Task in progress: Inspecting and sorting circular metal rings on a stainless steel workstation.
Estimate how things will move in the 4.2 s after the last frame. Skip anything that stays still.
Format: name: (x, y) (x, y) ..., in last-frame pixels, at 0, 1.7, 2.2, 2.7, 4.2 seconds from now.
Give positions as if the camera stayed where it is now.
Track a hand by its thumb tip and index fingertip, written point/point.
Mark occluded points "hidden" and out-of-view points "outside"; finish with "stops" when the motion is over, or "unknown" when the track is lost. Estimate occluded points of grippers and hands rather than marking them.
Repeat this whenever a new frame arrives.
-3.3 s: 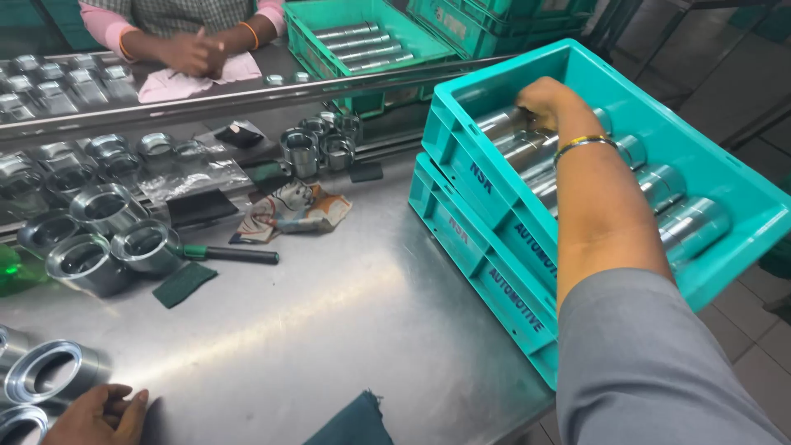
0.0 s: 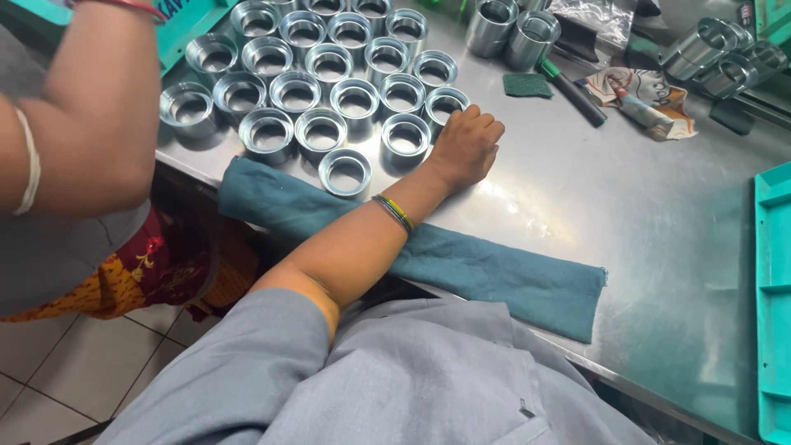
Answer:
shiny steel ring: (446, 109) (527, 138) (527, 141) (527, 122) (607, 149)
left hand: (494, 151)/(496, 141) (463, 155)/(453, 114) (466, 163)/(447, 142) (469, 143)/(461, 135) (525, 213)/(544, 174)

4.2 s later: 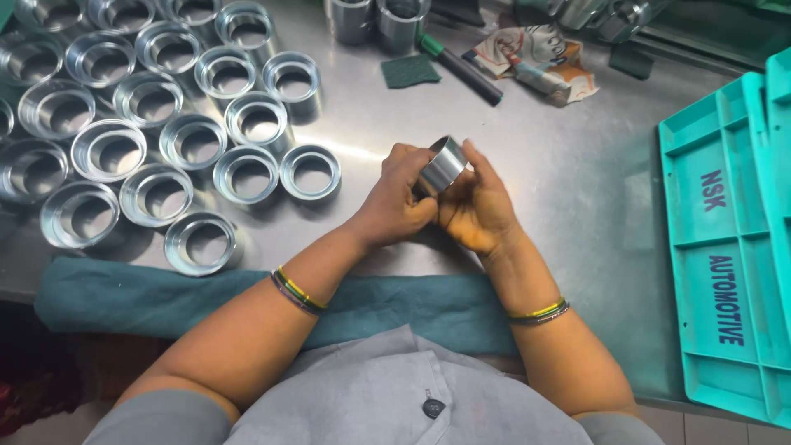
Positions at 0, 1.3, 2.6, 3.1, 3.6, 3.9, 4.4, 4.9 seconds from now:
shiny steel ring: (442, 166) (510, 165) (568, 187) stops
shiny steel ring: (310, 174) (339, 168) (431, 170) (415, 169) (504, 144) (539, 141) stops
shiny steel ring: hidden hidden hidden (309, 165) (314, 157) (376, 148) (432, 158) (432, 161)
left hand: (429, 204)/(439, 158) (400, 186)/(395, 156) (432, 198)/(435, 153) (405, 148)/(413, 158) (408, 180)/(382, 126) (402, 181)/(390, 153) (437, 192)/(432, 158) (427, 200)/(434, 151)
right hand: (456, 157)/(437, 143) (510, 159)/(522, 150) (448, 162)/(434, 141) (456, 159)/(432, 166) (489, 165)/(504, 154) (530, 147)/(540, 138) (458, 146)/(420, 157) (438, 164)/(433, 139)

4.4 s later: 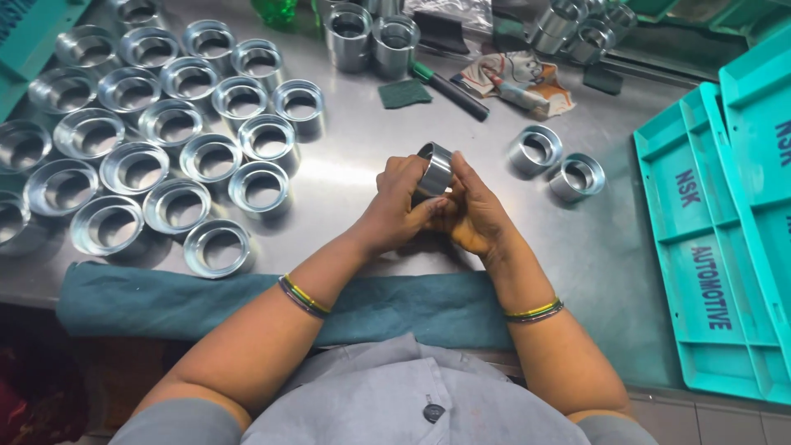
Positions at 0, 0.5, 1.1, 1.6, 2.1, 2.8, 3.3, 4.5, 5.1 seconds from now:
shiny steel ring: (434, 169) (435, 172) (436, 172) (430, 175) (427, 194) (547, 144) stops
shiny steel ring: hidden hidden hidden hidden (318, 167) (347, 149) (436, 174) (435, 173) (416, 170)
left hand: (439, 202)/(434, 170) (430, 210)/(435, 163) (430, 209)/(435, 159) (432, 205)/(432, 165) (398, 152)/(413, 182) (384, 179)/(356, 151) (431, 200)/(431, 167) (429, 210)/(435, 165) (381, 143)/(378, 139)
right hand: (458, 158)/(422, 169) (440, 174)/(435, 152) (447, 178)/(442, 151) (443, 176)/(438, 153) (432, 183)/(428, 186) (514, 161)/(523, 149) (464, 157)/(415, 184) (449, 173)/(434, 159) (444, 176)/(435, 178)

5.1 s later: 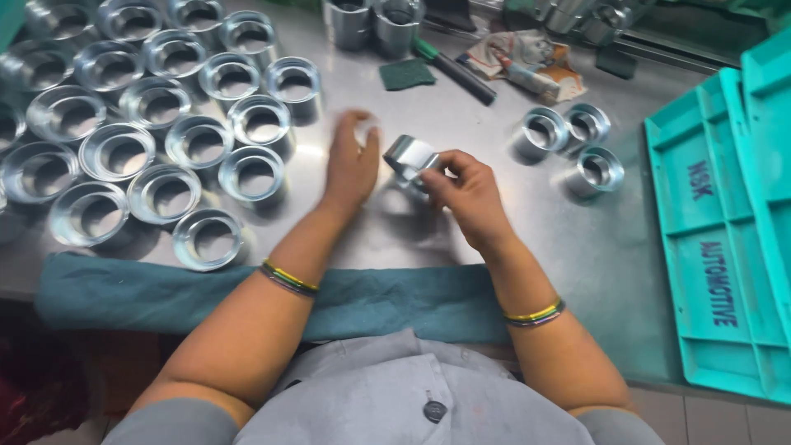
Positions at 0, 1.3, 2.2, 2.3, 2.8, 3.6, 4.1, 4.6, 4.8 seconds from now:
shiny steel ring: (410, 159) (504, 122) stops
shiny steel ring: (293, 87) (435, 165) (425, 167) (418, 161) (461, 183) (541, 176) stops
shiny steel ring: (261, 124) (261, 124) (261, 124) (261, 124) (273, 127) (432, 160) stops
left hand: (375, 132)/(372, 127) (438, 200)/(440, 164) (420, 177)/(425, 161) (393, 140)/(410, 153) (377, 139)/(333, 108) (434, 190)/(433, 161) (428, 203)/(431, 157) stops
right hand: (440, 165)/(431, 167) (447, 172)/(440, 139) (449, 161)/(438, 149) (459, 160)/(441, 166) (443, 201)/(452, 191) (459, 144)/(416, 166) (443, 171)/(434, 142) (445, 163)/(432, 144) (449, 157)/(431, 146)

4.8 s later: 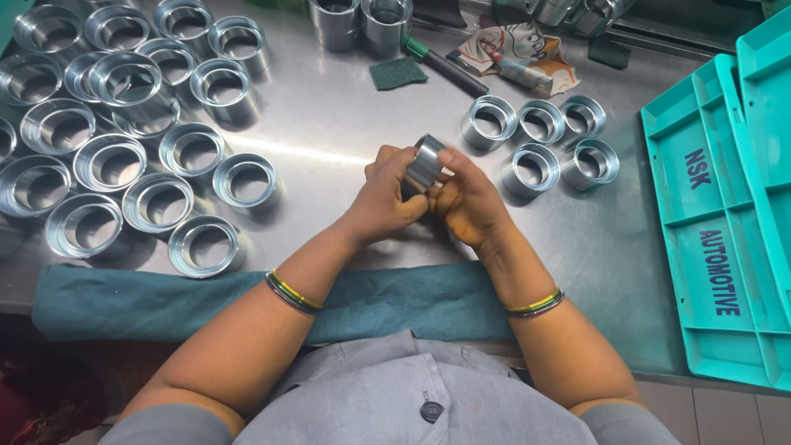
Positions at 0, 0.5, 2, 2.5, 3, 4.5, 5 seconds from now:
shiny steel ring: (426, 163) (416, 166) (499, 147) stops
shiny steel ring: (247, 183) (247, 183) (427, 165) (431, 160) (411, 157) (564, 113) (564, 113)
shiny steel ring: (225, 90) (225, 90) (225, 90) (225, 90) (225, 90) (425, 162) (427, 159)
left hand: (422, 199)/(425, 152) (386, 137)/(401, 155) (424, 197)/(426, 164) (425, 197)/(426, 155) (384, 136)/(401, 148) (419, 195)/(422, 152) (421, 197)/(423, 152)
right hand: (443, 154)/(425, 143) (455, 157)/(436, 167) (446, 158)/(423, 152) (443, 163)/(432, 139) (454, 150)/(434, 161) (452, 145)/(428, 156) (447, 154)/(426, 142)

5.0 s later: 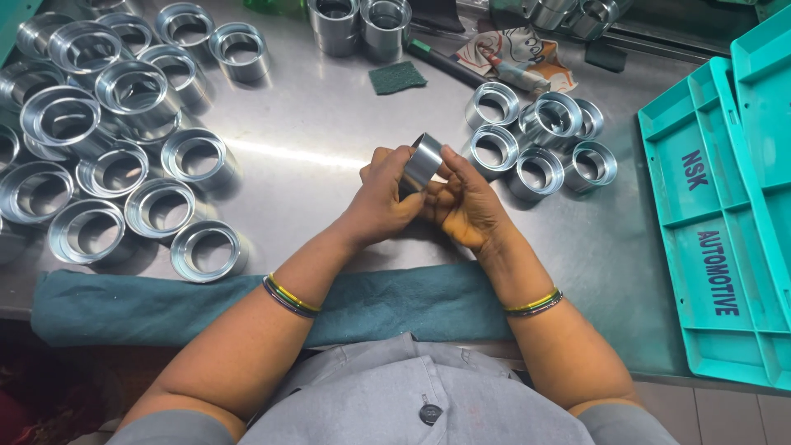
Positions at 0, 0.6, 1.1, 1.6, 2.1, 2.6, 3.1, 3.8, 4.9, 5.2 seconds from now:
shiny steel ring: (423, 162) (407, 158) (487, 214) (603, 208) stops
shiny steel ring: (196, 159) (196, 159) (196, 159) (308, 143) (379, 133) (426, 160) (421, 158) (402, 158) (568, 226) (568, 226)
shiny steel ring: hidden hidden hidden hidden hidden hidden hidden (223, 123) (386, 143) (424, 158)
left hand: (418, 200)/(419, 155) (390, 143)/(403, 146) (344, 126)/(306, 103) (371, 147)/(335, 111) (391, 149)/(381, 135) (417, 196)/(421, 152) (420, 192)/(422, 148) (367, 128)/(389, 152) (402, 151)/(396, 146) (425, 187)/(422, 152)
right hand: (443, 157)/(422, 145) (456, 148)/(431, 162) (477, 239)/(487, 227) (531, 188)/(534, 176) (426, 153)/(396, 174) (442, 145)/(418, 145) (431, 163)/(421, 140) (452, 146)/(427, 160) (436, 151)/(412, 170) (446, 145)/(416, 148)

